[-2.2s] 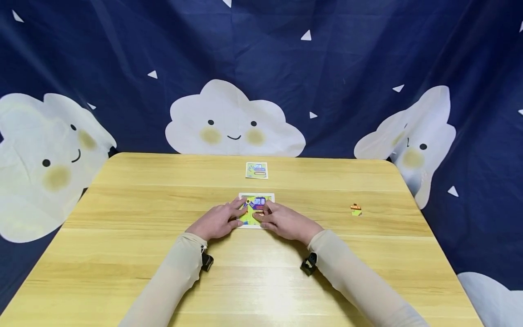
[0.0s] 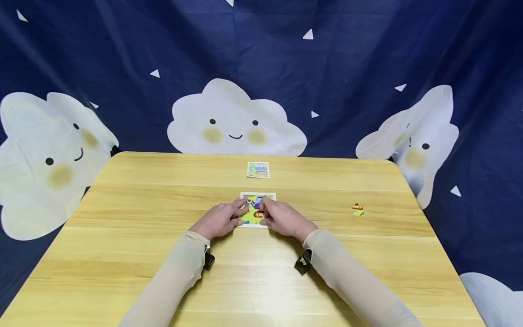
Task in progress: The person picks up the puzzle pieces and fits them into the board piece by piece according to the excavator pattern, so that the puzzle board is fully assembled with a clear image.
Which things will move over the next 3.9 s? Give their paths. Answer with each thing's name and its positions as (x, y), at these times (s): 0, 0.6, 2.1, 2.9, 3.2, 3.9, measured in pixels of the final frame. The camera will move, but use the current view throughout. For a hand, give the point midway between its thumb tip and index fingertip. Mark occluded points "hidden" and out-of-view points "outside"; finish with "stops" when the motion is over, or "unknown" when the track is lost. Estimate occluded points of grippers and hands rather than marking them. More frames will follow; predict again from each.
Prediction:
yellow-green and red puzzle piece: (358, 210) (358, 210) (361, 211) (333, 208) (310, 209) (272, 217)
right hand: (258, 218) (262, 221) (360, 212) (333, 205) (312, 205) (274, 216)

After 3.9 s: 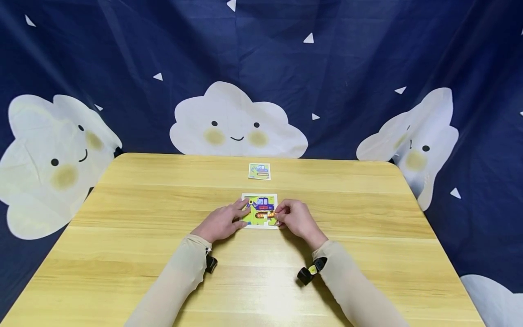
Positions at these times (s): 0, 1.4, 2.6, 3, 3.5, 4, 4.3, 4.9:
right hand: (274, 217) (271, 216) (274, 220) (270, 219) (262, 224) stops

